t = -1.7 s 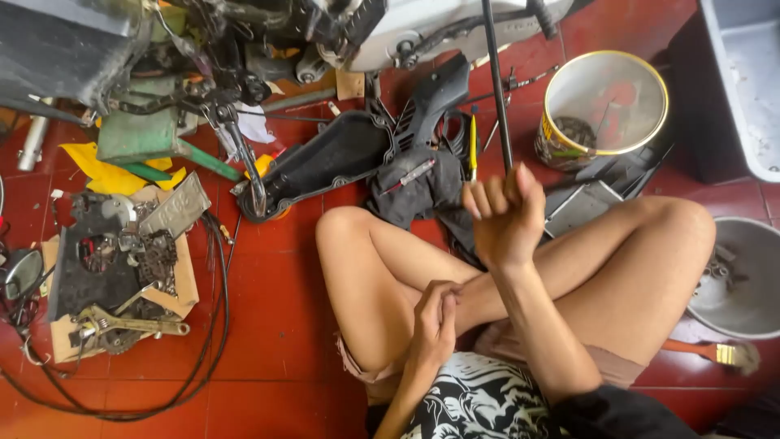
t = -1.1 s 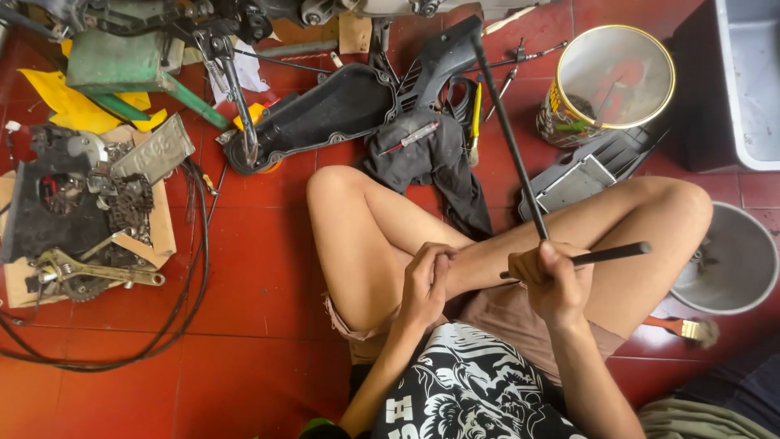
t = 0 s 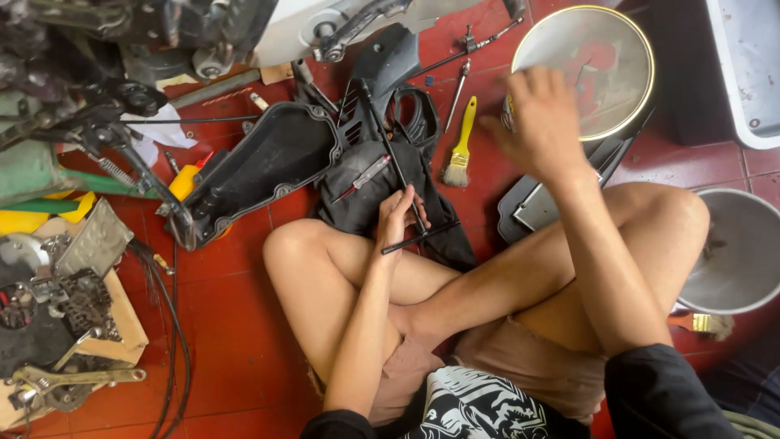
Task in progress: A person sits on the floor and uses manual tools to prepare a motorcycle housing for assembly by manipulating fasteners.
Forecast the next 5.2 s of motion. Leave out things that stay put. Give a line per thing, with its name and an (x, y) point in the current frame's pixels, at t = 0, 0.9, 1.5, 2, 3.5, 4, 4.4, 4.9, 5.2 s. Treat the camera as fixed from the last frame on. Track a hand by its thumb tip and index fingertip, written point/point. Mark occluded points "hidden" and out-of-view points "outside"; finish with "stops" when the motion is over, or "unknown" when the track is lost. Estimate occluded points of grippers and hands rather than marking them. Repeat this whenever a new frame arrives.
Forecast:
black T-handle socket wrench: (396, 168) (392, 156) (394, 157) (397, 156) (396, 160) (398, 160) (399, 155) stops
white bucket with yellow rim: (580, 76) (502, 153) (505, 172) stops
left hand: (409, 188)/(420, 203) (393, 178)/(420, 198) (398, 173)/(420, 197) stops
right hand: (490, 118)/(501, 79) (520, 121)/(509, 111) (478, 167)/(470, 158) (489, 169)/(497, 170) (478, 186)/(482, 187) (478, 178)/(484, 185) (478, 184)/(482, 189) (475, 187)/(481, 190) (486, 201)/(483, 196)

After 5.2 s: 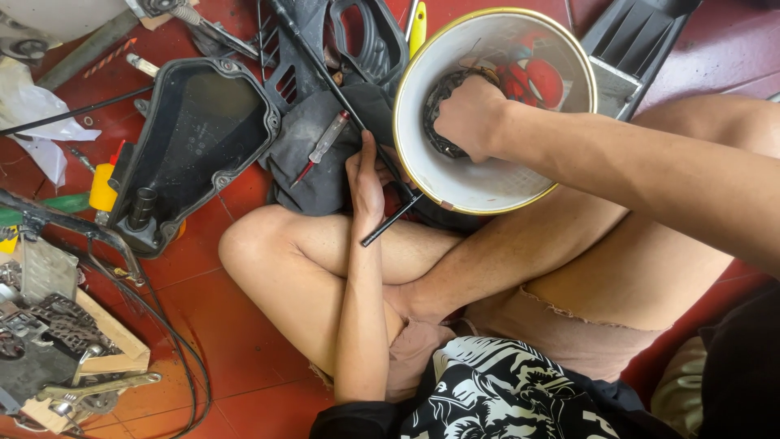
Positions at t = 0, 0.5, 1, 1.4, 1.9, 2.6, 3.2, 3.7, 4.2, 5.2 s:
white bucket with yellow rim: (494, 111) (494, 111) (506, 105) (516, 92) (529, 77) (521, 79) (512, 80) (510, 89) (508, 79) (520, 59)
right hand: (476, 140)/(471, 132) (467, 114)/(467, 120) (462, 141)/(467, 140) (466, 121)/(460, 122) (455, 106)/(453, 92) (460, 106)/(468, 112) (458, 95)/(471, 103) (459, 118)/(465, 109) (464, 103)/(463, 103) (469, 73)/(486, 58)

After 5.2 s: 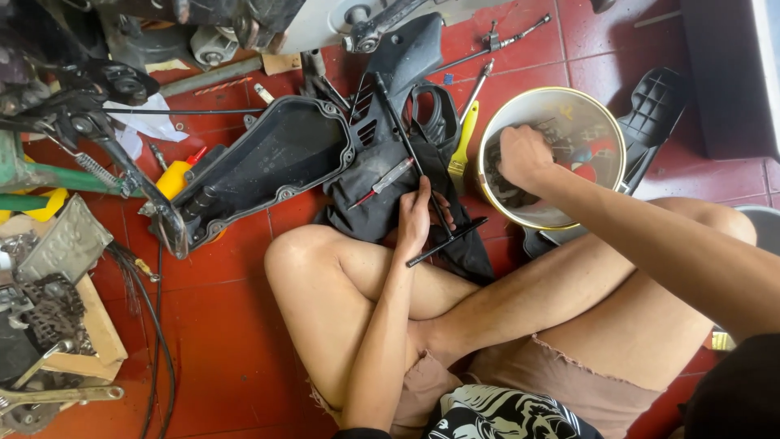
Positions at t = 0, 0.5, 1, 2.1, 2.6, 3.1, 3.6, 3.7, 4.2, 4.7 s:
metal bolt: hidden hidden hidden (419, 173) (430, 175) (442, 164) (433, 172) (433, 174) (426, 173) (421, 176)
left hand: (422, 177)/(444, 204) (422, 176)/(444, 203) (423, 177)/(445, 204) (414, 181)/(412, 168) (411, 175)/(413, 176) (427, 180)/(425, 176) (419, 177)/(423, 174) (418, 178)/(423, 174) (416, 179)/(418, 175) (411, 180)/(413, 177)
right hand: (502, 161)/(516, 155) (518, 160)/(525, 159) (541, 153)/(541, 154) (432, 178)/(429, 177) (442, 164)/(436, 160) (446, 161)/(444, 148) (436, 176)/(434, 147) (454, 176)/(443, 139) (445, 174)/(447, 134) (440, 162)/(438, 167)

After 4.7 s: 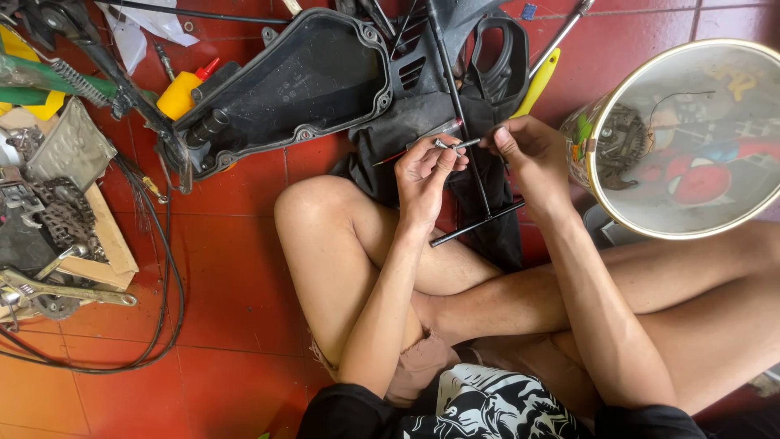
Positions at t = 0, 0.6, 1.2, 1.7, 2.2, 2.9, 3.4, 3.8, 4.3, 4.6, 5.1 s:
metal bolt: (468, 144) (474, 145) (485, 144) (481, 148) (474, 151) hidden hidden hidden hidden hidden (455, 125)
metal bolt: (441, 144) (449, 144) (433, 151) hidden hidden hidden hidden hidden hidden hidden (407, 116)
left hand: (454, 148)/(457, 143) (464, 149)/(465, 142) (447, 151)/(447, 146) (464, 153)/(448, 133) (454, 150)/(460, 147) (474, 169)/(492, 174) (482, 170)/(494, 169) (476, 160)/(499, 161) (474, 172)/(491, 169) (484, 175)/(492, 127) (403, 130)/(407, 120)
right hand: (497, 130)/(492, 134) (513, 120)/(509, 119) (518, 122)/(525, 109) (510, 123)/(514, 114) (500, 123)/(507, 104) (468, 181)/(458, 163) (472, 166)/(467, 146) (481, 158)/(482, 112) (472, 165)/(465, 137) (472, 146)/(480, 123) (468, 138)/(467, 124)

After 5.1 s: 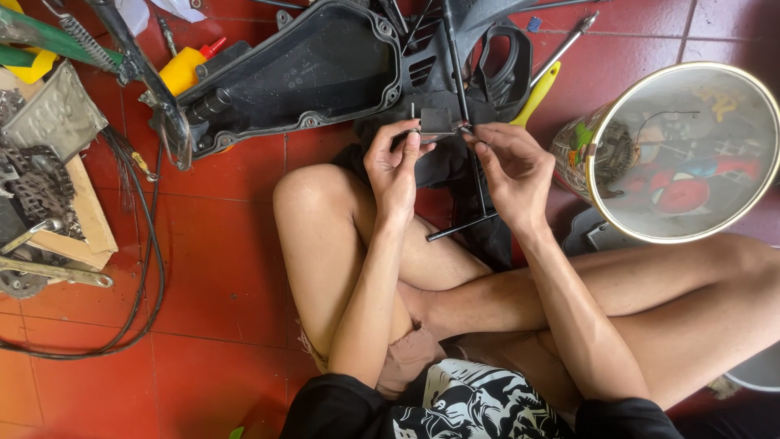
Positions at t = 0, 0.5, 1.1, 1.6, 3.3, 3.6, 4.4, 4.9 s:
black T-handle socket wrench: (464, 112) (464, 112) (464, 112) (464, 112) (464, 112) (464, 112) (464, 112) (478, 86)
metal bolt: (466, 129) (476, 128) (486, 128) (492, 129) hidden hidden hidden hidden
metal bolt: (418, 119) (419, 119) (439, 127) (435, 130) hidden hidden hidden hidden
left hand: (414, 132)/(418, 123) (422, 135)/(426, 127) (440, 142)/(448, 136) (434, 148)/(437, 135) (449, 42)/(443, 35) (399, 83)/(395, 78) (447, 5)/(442, 2) (439, 81)/(448, 74)
right hand: (477, 142)/(477, 130) (480, 142)/(488, 134) (477, 142)/(491, 132) (489, 146)/(493, 129) (523, 24)/(532, 16) (515, 25)/(520, 22) (481, 122)/(479, 113) (484, 161)/(509, 156)

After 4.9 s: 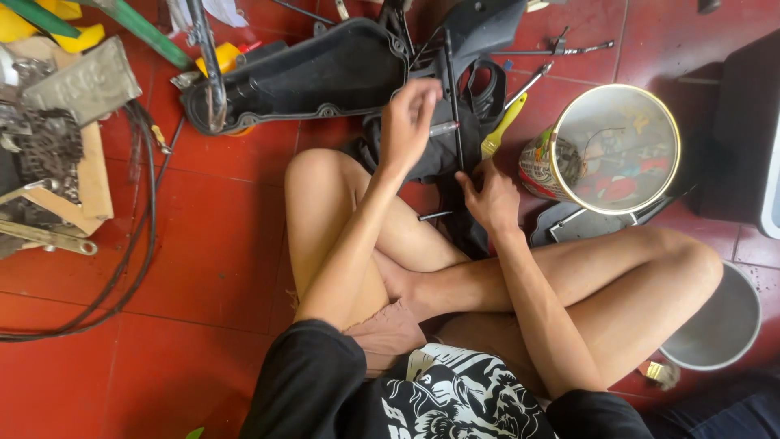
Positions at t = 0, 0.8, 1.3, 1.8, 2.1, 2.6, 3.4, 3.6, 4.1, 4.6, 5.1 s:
black T-handle socket wrench: (456, 122) (463, 142) (464, 113) (474, 103) (471, 103) (471, 105) (472, 98) (468, 97) (468, 100) (477, 101) (469, 99)
left hand: (436, 97)/(442, 93) (424, 133)/(427, 134) (460, 105)/(473, 96) (469, 109)/(480, 92) (467, 108)/(478, 93) (466, 108)/(478, 93) (469, 103)/(484, 99) (463, 98)/(483, 103) (462, 104)/(492, 112) (474, 133)/(487, 129) (472, 131)/(472, 132)
right hand: (459, 178)/(478, 177) (467, 192)/(466, 188) (457, 188)/(454, 184) (453, 186)/(452, 177) (453, 186)/(451, 177) (454, 185)/(452, 175) (460, 184)/(455, 172) (452, 182)/(451, 170) (467, 174)/(450, 161) (482, 168)/(456, 176) (502, 153)/(484, 149)

